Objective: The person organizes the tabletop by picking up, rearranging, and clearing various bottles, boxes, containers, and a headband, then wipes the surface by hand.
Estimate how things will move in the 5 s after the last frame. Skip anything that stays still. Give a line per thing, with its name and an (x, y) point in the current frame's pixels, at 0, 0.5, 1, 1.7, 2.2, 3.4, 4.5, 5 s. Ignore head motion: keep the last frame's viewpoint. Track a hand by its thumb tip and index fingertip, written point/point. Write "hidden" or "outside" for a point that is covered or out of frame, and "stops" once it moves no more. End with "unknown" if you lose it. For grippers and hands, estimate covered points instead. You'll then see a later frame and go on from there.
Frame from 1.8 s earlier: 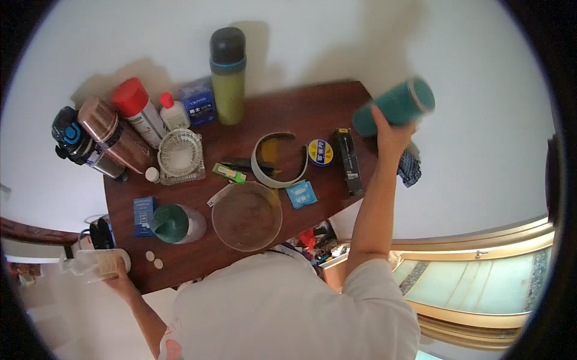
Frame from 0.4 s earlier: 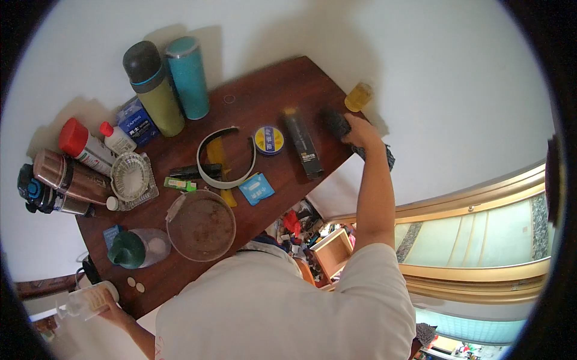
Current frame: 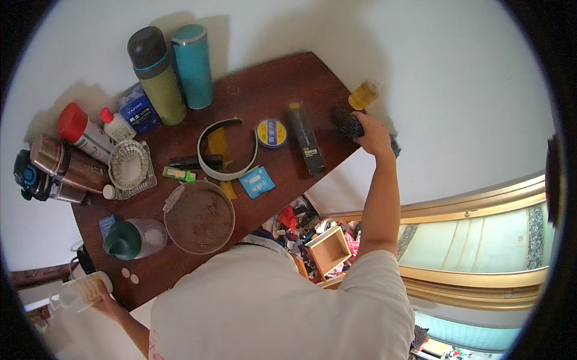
dark patterned cloth bundle: (361, 130) (352, 221) (328, 249) stops
long black carton: (307, 139) (307, 139) (299, 126) (380, 188) (378, 167) (335, 112) (299, 138) (288, 139)
right hand: (357, 139)/(354, 117) (348, 210)/(352, 208) (304, 144)/(318, 117) (389, 186)/(377, 183) (389, 163)/(378, 156) (327, 118)/(330, 109) (297, 136)/(291, 136) (283, 148)/(292, 146)

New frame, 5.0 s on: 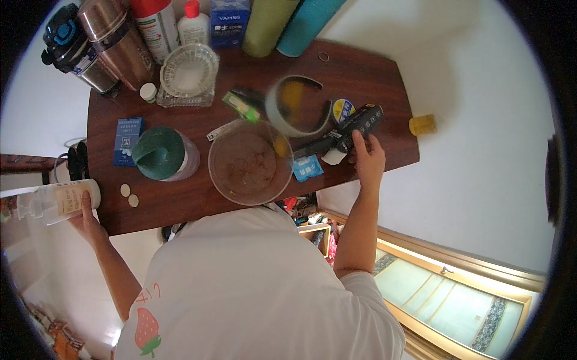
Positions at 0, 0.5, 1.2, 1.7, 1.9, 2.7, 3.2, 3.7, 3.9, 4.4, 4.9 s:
long black carton: (357, 129) (362, 122) (398, 125) (409, 92) (371, 30) (237, 20) (231, 27) stops
small yellow bottle: (423, 124) (423, 124) (423, 124) (423, 124) (423, 124) (423, 124) (423, 124) (415, 111) (374, 55) (325, 36) (324, 36)
round yellow and blue tin: (343, 111) (343, 111) (343, 111) (343, 111) (343, 111) (343, 111) (343, 111) (343, 111) (343, 111) (343, 111) (350, 99)
right hand: (355, 135)/(360, 136) (327, 152)/(326, 132) (428, 129)/(426, 119) (411, 94)/(421, 90) (377, 37)/(387, 29) (233, 39)/(250, 34) (341, 51)/(349, 43) (417, 102)/(433, 117) (372, 53)/(390, 50) (321, 44)/(341, 28) (347, 114)/(357, 83)

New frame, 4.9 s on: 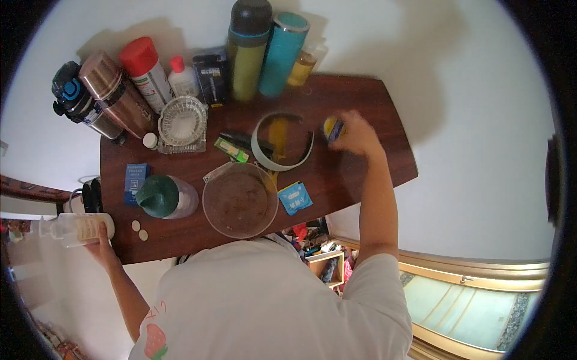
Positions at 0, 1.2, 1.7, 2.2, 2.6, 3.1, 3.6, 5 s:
round yellow and blue tin: (334, 129) (318, 80) stops
grey headband: (281, 141) (285, 149) (356, 155) (350, 154) stops
black comb: (242, 140) (242, 140) (242, 140) (262, 134) (275, 143) (291, 153) (305, 163) (305, 163)
small green pack: (232, 150) (232, 150) (232, 150) (232, 150) (232, 150) (219, 145) (234, 124) hidden
right hand: (331, 144)/(339, 111) (290, 128)/(287, 114) (373, 143)/(376, 136) (269, 143)/(274, 130) (243, 149)/(250, 134) (218, 161)/(213, 148) (226, 145)/(222, 132) (203, 150)/(193, 133)

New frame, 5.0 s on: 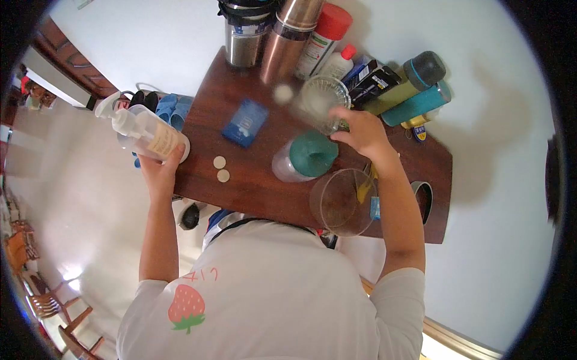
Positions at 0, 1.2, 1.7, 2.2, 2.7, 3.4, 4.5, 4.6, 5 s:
clear pump bottle: (150, 134) (155, 131) (154, 132) (153, 132) (151, 133) (146, 136) (131, 139) (149, 135) (147, 137)
grey headband: (422, 201) (422, 201) (422, 201) (422, 201) (422, 201) (422, 201) (442, 188) (451, 203) (438, 206)
metal nail clipper: hidden (365, 141) (354, 133) hidden hidden hidden hidden hidden hidden
glass ashtray: (322, 103) (319, 106) (319, 107) (342, 122) (423, 150) (434, 145) (440, 147) stops
left hand: (180, 146)/(153, 133) (183, 144)/(158, 130) (182, 144)/(155, 130) (180, 144)/(153, 129) (176, 143)/(147, 127) (165, 141)/(142, 131) (155, 146)/(140, 136) (171, 142)/(142, 132) (173, 141)/(148, 130)
right hand: (336, 136)/(335, 116) (348, 106)/(353, 115) (336, 109)/(339, 110) (356, 126)/(361, 129) (432, 161)/(433, 164) (441, 148)/(440, 148) (447, 197)/(446, 198) (453, 212)/(451, 212) (445, 216)/(447, 220)

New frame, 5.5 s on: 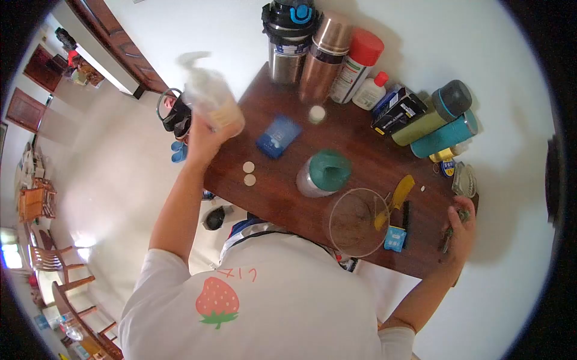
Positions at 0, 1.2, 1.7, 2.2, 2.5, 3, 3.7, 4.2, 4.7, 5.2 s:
clear pump bottle: (214, 101) (376, 100) stops
small green pack: (463, 215) (431, 261) (429, 250) (392, 232) (444, 254) (447, 211) (377, 181) (321, 166) (338, 160) (295, 119)
clear bottle with green lid: (324, 174) (324, 174) (324, 174) (324, 174) (320, 158) (347, 251) (329, 248) (297, 218) (304, 209) (264, 177)
round clear plastic container: (358, 222) (358, 222) (358, 222) (357, 222) (415, 237) (408, 200) (366, 181) (314, 136) (327, 131) (278, 96)
left hand: (234, 126)/(216, 101) (368, 127)/(360, 89) (364, 121)/(362, 76) (319, 204)/(338, 135) (320, 205)/(335, 154) (321, 240)/(368, 234) (301, 240)/(343, 222) (274, 220)/(304, 187) (292, 216)/(319, 180) (262, 188)/(273, 140)
right hand: (450, 208)/(456, 199) (419, 254)/(426, 247) (418, 241)/(424, 235) (381, 230)/(386, 224) (434, 248)/(435, 244) (432, 207)/(432, 203) (363, 185)/(363, 166) (410, 181)/(427, 176) (385, 210)/(396, 199) (402, 293)/(410, 289)

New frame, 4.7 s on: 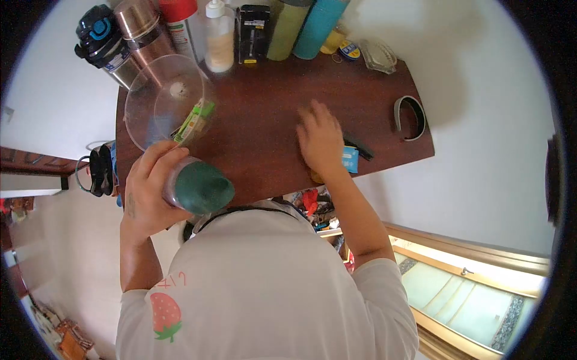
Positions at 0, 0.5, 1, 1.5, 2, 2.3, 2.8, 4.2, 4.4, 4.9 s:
small green pack: (195, 121) (135, 117) (87, 180) (89, 188) (85, 182) (87, 185) (86, 183) hidden hidden hidden
clear bottle with green lid: (197, 186) (148, 186) (116, 223) (118, 217) (114, 211) (117, 209) (114, 208) (110, 199) stops
round clear plastic container: (170, 103) (117, 110) (74, 177) (77, 183) (75, 176) (78, 179) (77, 178) (77, 156) (84, 151) (84, 152)
flat blue box: (152, 138) (152, 138) (134, 150) (170, 139) (152, 131) (152, 131) (152, 131) (152, 131) (171, 134) (198, 155)
small white pill bottle: (178, 90) (178, 90) (183, 91) (189, 91) (182, 97) (182, 97) (182, 97) (215, 119) (225, 110) (250, 91)
left hand: (195, 200)/(184, 152) (154, 195)/(126, 151) (122, 232)/(90, 206) (122, 232)/(94, 205) (118, 225)/(90, 199) (120, 225)/(93, 198) (116, 222)/(92, 196) (118, 207)/(91, 180) (121, 205)/(96, 177) (121, 208)/(95, 177)
right hand: (300, 127)/(305, 110) (381, 193)/(387, 185) (145, 130)/(157, 95) (185, 121)/(184, 102) (141, 115)/(139, 105) (146, 108)/(141, 97) (154, 175)/(141, 164) (207, 132)/(208, 103) (177, 157)/(170, 122) (220, 147)/(210, 134)

